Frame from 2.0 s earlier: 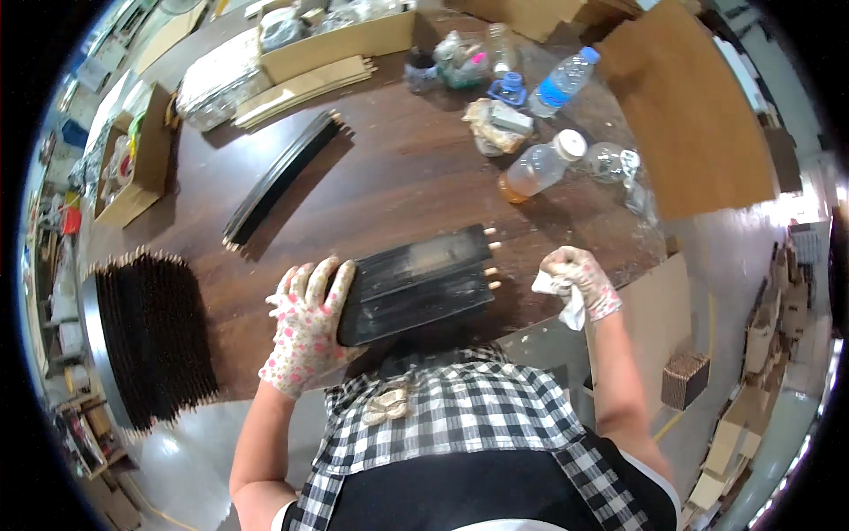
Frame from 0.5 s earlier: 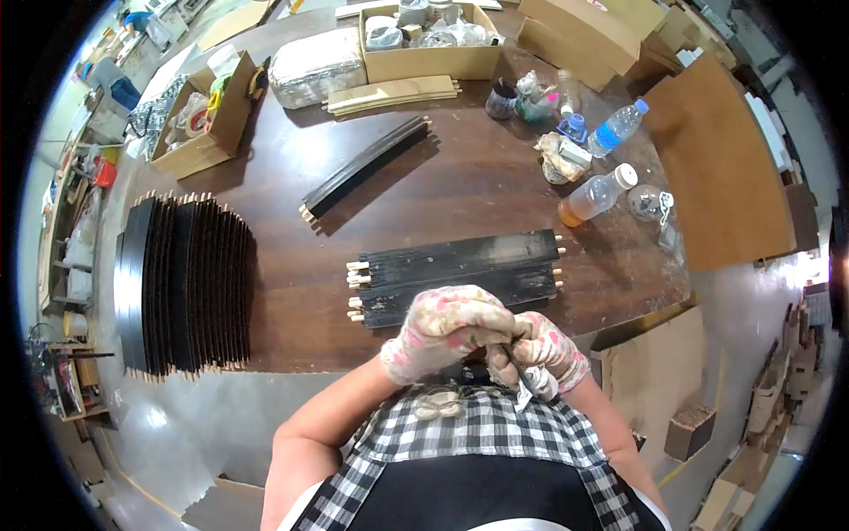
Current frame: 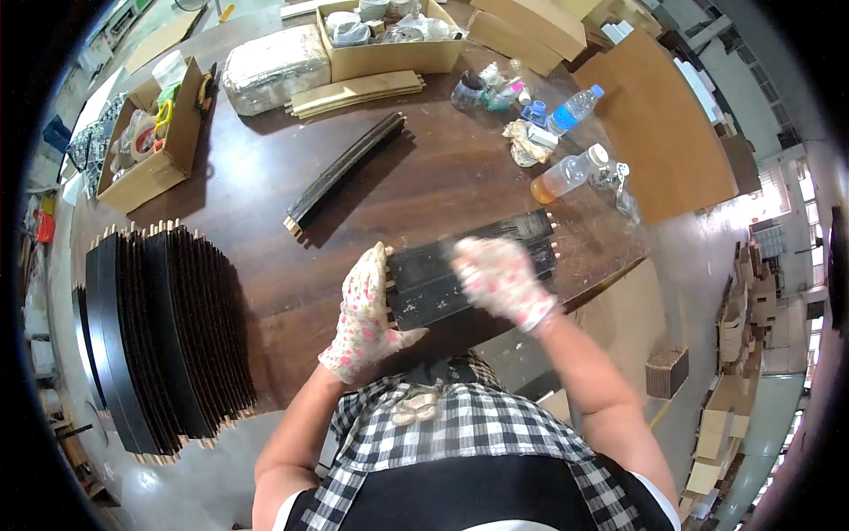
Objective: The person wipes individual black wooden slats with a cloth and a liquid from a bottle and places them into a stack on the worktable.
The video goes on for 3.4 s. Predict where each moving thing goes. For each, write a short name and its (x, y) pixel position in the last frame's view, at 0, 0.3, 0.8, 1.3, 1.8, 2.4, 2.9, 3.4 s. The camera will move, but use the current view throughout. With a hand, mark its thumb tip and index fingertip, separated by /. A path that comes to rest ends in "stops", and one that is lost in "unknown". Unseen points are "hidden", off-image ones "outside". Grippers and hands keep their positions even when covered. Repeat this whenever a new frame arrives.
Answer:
small metal scraper blade: (495, 273) (466, 243) (448, 280) (422, 306) (430, 294) (465, 233) (520, 227) (570, 221)
left hand: (419, 326)/(383, 249) (430, 328)/(381, 243) (430, 327)/(383, 249) (425, 324)/(386, 250) (417, 320)/(383, 244) (431, 323)/(419, 253) (433, 327)/(422, 254) (414, 326)/(390, 240)
right hand: (461, 262)/(469, 263) (469, 257)/(475, 266) (456, 295)/(464, 300) (441, 317)/(444, 319) (441, 313)/(450, 313) (482, 248)/(484, 254) (553, 227)/(552, 227) (571, 233)/(574, 241)

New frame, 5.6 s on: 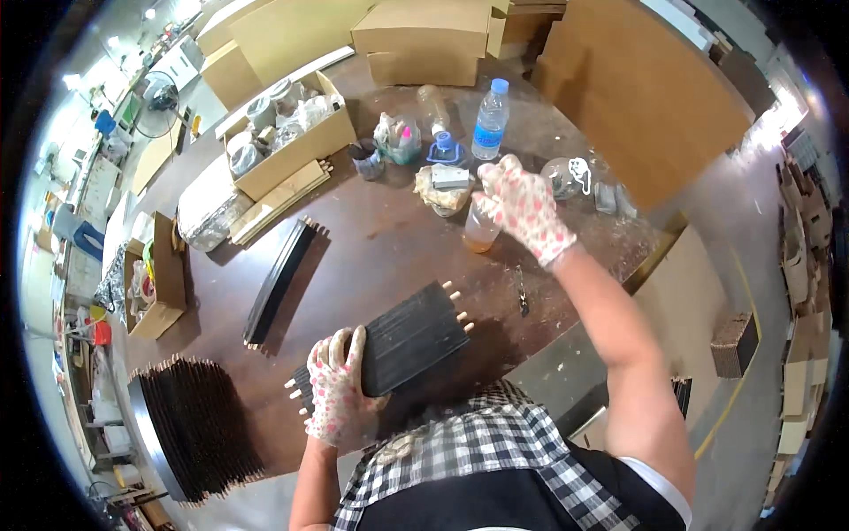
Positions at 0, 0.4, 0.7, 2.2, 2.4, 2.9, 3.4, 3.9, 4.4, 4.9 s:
white cloth: (486, 202) hidden hidden (448, 290) (485, 291) (443, 321) (404, 348) hidden hidden hidden
white-capped bottle of amber liquid: (484, 219) (530, 203) (532, 206) (498, 221) stops
left hand: (385, 392)/(362, 329) (383, 393)/(362, 328) (383, 391)/(363, 330) (378, 404)/(330, 344) stops
right hand: (482, 202)/(489, 183) (557, 229)/(554, 241) (579, 231)/(575, 241) (454, 315)/(447, 292) (490, 287)/(493, 279) (419, 304)/(430, 305) (407, 358)/(411, 356) (502, 299)/(508, 295) (402, 330)/(402, 321) (432, 295)/(434, 293)

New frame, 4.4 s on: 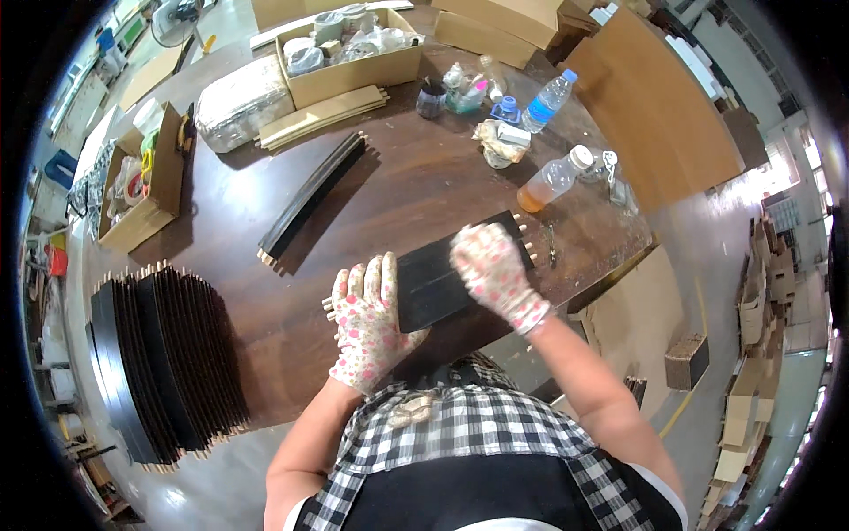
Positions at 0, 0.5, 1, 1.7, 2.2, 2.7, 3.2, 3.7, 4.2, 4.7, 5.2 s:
white cloth: hidden hidden hidden hidden hidden hidden (592, 163) (591, 172) (606, 216) (577, 152) (393, 259)
left hand: (419, 332)/(385, 257) (425, 333)/(390, 256) (425, 331)/(390, 257) (417, 331)/(385, 258) (411, 325)/(381, 254) (413, 322)/(387, 252) (412, 323)/(382, 251) (405, 340)/(373, 261) (519, 316)/(500, 263) (540, 275)/(512, 213) (542, 245)/(534, 227)
right hand: (457, 259)/(456, 250) (490, 229)/(492, 228) (445, 255)/(452, 254) (442, 257)/(448, 255) (421, 280)/(414, 252) (413, 288)/(411, 255) (597, 173)/(594, 163) (589, 154)/(588, 145) (615, 185)/(613, 182) (579, 140)/(567, 118) (388, 344)/(358, 356)

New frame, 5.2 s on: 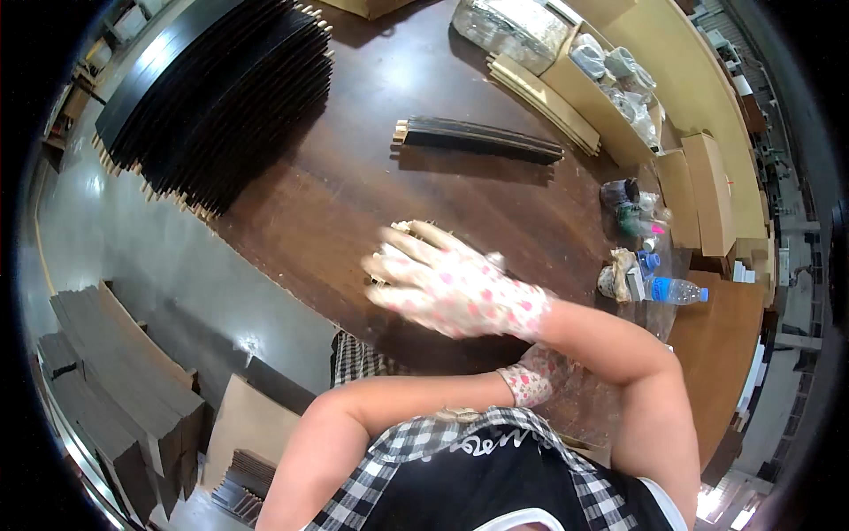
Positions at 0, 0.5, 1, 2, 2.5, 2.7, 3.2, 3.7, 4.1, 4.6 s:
white cloth: (495, 262) (466, 274) (465, 263) (464, 242) (566, 303) (569, 335) (546, 404) (582, 398) (581, 389) (578, 402)
pair of black wooden slats: (489, 305) (489, 305) (489, 305) (489, 305) (489, 305) (489, 305) (495, 308) (525, 300) (517, 303) (512, 319)
left hand: (562, 369)/(569, 352) (570, 372)/(575, 350) (560, 354)/(578, 329) (422, 260)/(447, 225) (424, 253)/(451, 223) (420, 248)/(447, 218) (384, 307)/(404, 256) (424, 266)/(440, 222) (416, 267)/(427, 222) (421, 273)/(428, 247)
right hand: (407, 310)/(376, 290) (465, 292)/(458, 242) (500, 276)/(493, 243) (426, 294)/(445, 248) (542, 325)/(550, 306) (542, 354)/(554, 338) (557, 369)/(553, 362) (602, 359)/(598, 350) (592, 361)/(594, 352) (585, 378)/(597, 360)

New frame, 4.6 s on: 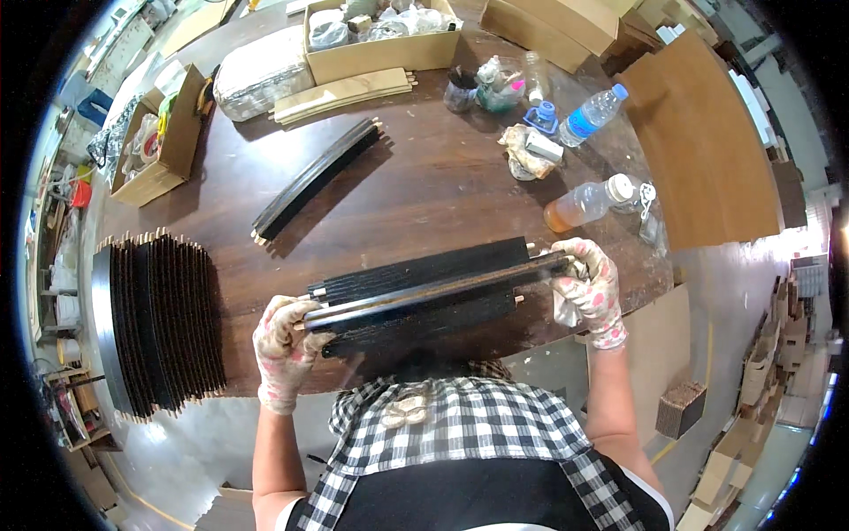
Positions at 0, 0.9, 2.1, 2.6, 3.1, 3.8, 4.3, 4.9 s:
white cloth: (566, 303) hidden (548, 298) (557, 285) (527, 265) (532, 242) (506, 238) (506, 223)
pair of black wooden slats: (435, 291) (492, 234) (429, 266) (441, 263) (430, 253) (325, 167) (329, 165) (355, 163)
bundle of black wooden slats: (314, 178) (314, 178) (314, 178) (314, 178) (314, 178) (314, 178) (337, 171) (350, 166)
left hand: (329, 327)/(314, 309) (398, 318)/(401, 318) (363, 311)/(346, 254) (355, 307)/(351, 254) (353, 293)/(353, 257) (318, 228)/(290, 178) (316, 227)/(282, 169) (329, 226)/(308, 177)
right hand: (554, 278)/(556, 251) (400, 303)/(373, 265) (534, 255)/(538, 237) (537, 269)/(537, 219) (519, 254)/(516, 214) (534, 214)/(534, 197) (503, 213)/(500, 198) (506, 197)/(504, 177)

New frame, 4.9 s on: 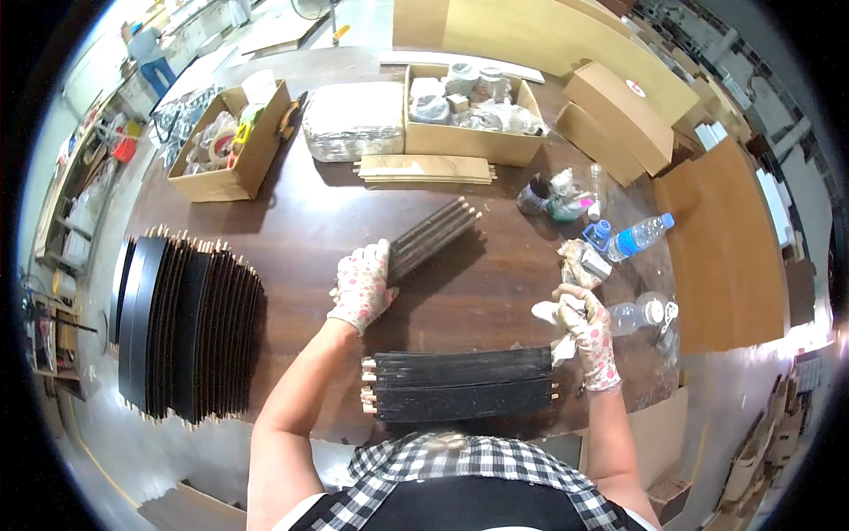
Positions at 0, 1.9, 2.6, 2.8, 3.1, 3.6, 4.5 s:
white cloth: (554, 329) (643, 308) (664, 321) (670, 325) (676, 329) (556, 254) (401, 297)
white-capped bottle of amber liquid: (627, 317) (622, 323) (648, 293) (654, 315) (644, 313) (630, 311) (630, 311)
pair of black wooden slats: (421, 238) (416, 246) (409, 246) (412, 246) (410, 248) (414, 254) (425, 243)
bundle of black wooden slats: (430, 248) (446, 262) (441, 264) (448, 264) (444, 263) (403, 265) (394, 253)
left hand: (390, 293)/(382, 242) (378, 299)/(360, 267) (374, 301)/(355, 267) (375, 300)/(357, 267) (373, 303)/(355, 267) (381, 311)/(355, 279) (389, 309)/(374, 283)
right hand: (560, 308)/(560, 288) (651, 296)/(660, 285) (669, 336)/(661, 339) (643, 351)/(633, 339) (686, 317)/(693, 311) (566, 245)/(556, 230) (393, 287)/(388, 271)

